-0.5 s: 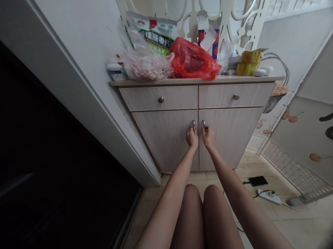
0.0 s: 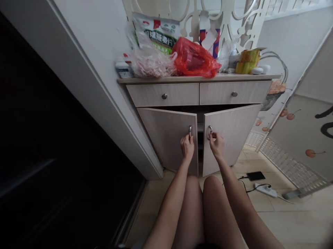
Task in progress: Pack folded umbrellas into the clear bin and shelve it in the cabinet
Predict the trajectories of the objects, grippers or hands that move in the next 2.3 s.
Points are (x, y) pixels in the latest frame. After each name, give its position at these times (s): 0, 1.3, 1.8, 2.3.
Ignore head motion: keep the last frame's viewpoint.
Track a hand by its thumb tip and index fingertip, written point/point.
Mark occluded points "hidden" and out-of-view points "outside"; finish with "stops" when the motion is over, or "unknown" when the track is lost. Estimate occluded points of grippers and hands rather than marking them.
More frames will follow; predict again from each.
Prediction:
left cabinet door: (172, 140) (126, 162) (109, 164) (109, 164)
right cabinet door: (229, 138) hidden (275, 158) (275, 158)
left hand: (191, 137)/(192, 137) (96, 182)/(99, 176) (185, 127)/(184, 121) (185, 122)/(185, 115)

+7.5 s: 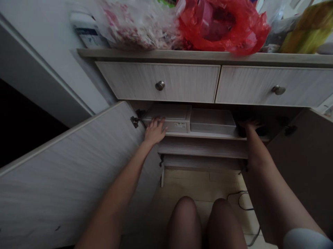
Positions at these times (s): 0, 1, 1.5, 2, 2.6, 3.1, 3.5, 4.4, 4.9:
left cabinet door: (78, 183) (78, 183) (114, 175) (144, 168) (173, 146) (172, 143) (172, 142) (169, 156) (169, 156)
right cabinet door: (302, 176) (302, 176) hidden hidden (245, 147) (246, 145) (247, 145) (267, 164) (267, 164)
left hand: (166, 128)/(164, 119) (163, 135)/(157, 122) unknown
right hand: (236, 119)/(252, 116) (259, 157)/(264, 142) unknown

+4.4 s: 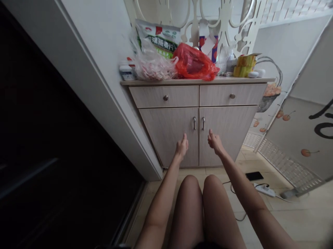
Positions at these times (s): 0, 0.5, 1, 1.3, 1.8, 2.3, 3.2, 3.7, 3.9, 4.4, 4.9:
left cabinet door: (172, 136) (172, 136) (172, 136) (172, 137) (172, 138) (170, 145) (147, 161) (128, 163) (124, 163) (118, 161) (118, 161)
right cabinet door: (226, 135) (226, 135) (226, 135) (224, 135) (226, 136) (232, 142) (252, 151) (277, 155) stops
left hand: (185, 134)/(185, 147) (184, 118)/(189, 131) (191, 120)/(193, 129) (197, 125)/(196, 125) (195, 128)/(196, 130) (185, 144)/(187, 145) (131, 174)/(132, 169) (101, 179)/(102, 178) (84, 180)/(85, 181) (191, 128)/(192, 125) (190, 123)/(192, 125)

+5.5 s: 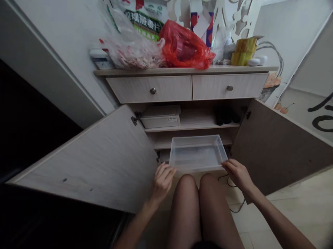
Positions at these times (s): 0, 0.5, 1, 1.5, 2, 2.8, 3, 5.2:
clear plastic bin: (198, 154) (199, 177) (200, 176) (197, 175) (200, 175) stops
dark plaid folded umbrella: (219, 116) (219, 116) (219, 116) (220, 115) (211, 138) (198, 167) hidden (196, 164)
navy folded umbrella: (226, 116) (226, 116) (226, 116) (226, 116) (226, 116) (226, 116) (226, 116) (201, 173)
left hand: (170, 172)/(179, 170) (174, 200)/(179, 195) (173, 189)/(177, 185) (171, 189)/(175, 186) (174, 189)/(177, 184) stops
right hand: (224, 165)/(220, 166) (226, 189)/(223, 191) (222, 137)/(223, 136) (219, 123)/(220, 120) (230, 147)/(227, 144) (219, 168)/(212, 165) unknown

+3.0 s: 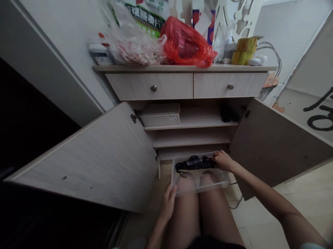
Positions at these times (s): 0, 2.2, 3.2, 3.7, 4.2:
navy folded umbrella: (225, 113) (202, 171) (199, 173) stops

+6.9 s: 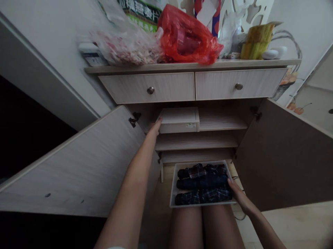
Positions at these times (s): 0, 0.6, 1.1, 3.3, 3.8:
white box sleeve: (179, 120) (164, 141) (167, 153) (195, 123) (194, 119)
clear plastic bin: (202, 184) (234, 168) (231, 162) hidden hidden
left hand: (167, 116)/(163, 117) (137, 150)/(143, 147) (136, 168)/(143, 161) (174, 121)/(176, 123) (180, 126)/(178, 127)
right hand: (229, 179)/(220, 174) (261, 174)/(252, 173) (260, 169)/(252, 164) (221, 110)/(210, 113) (211, 123)/(212, 124)

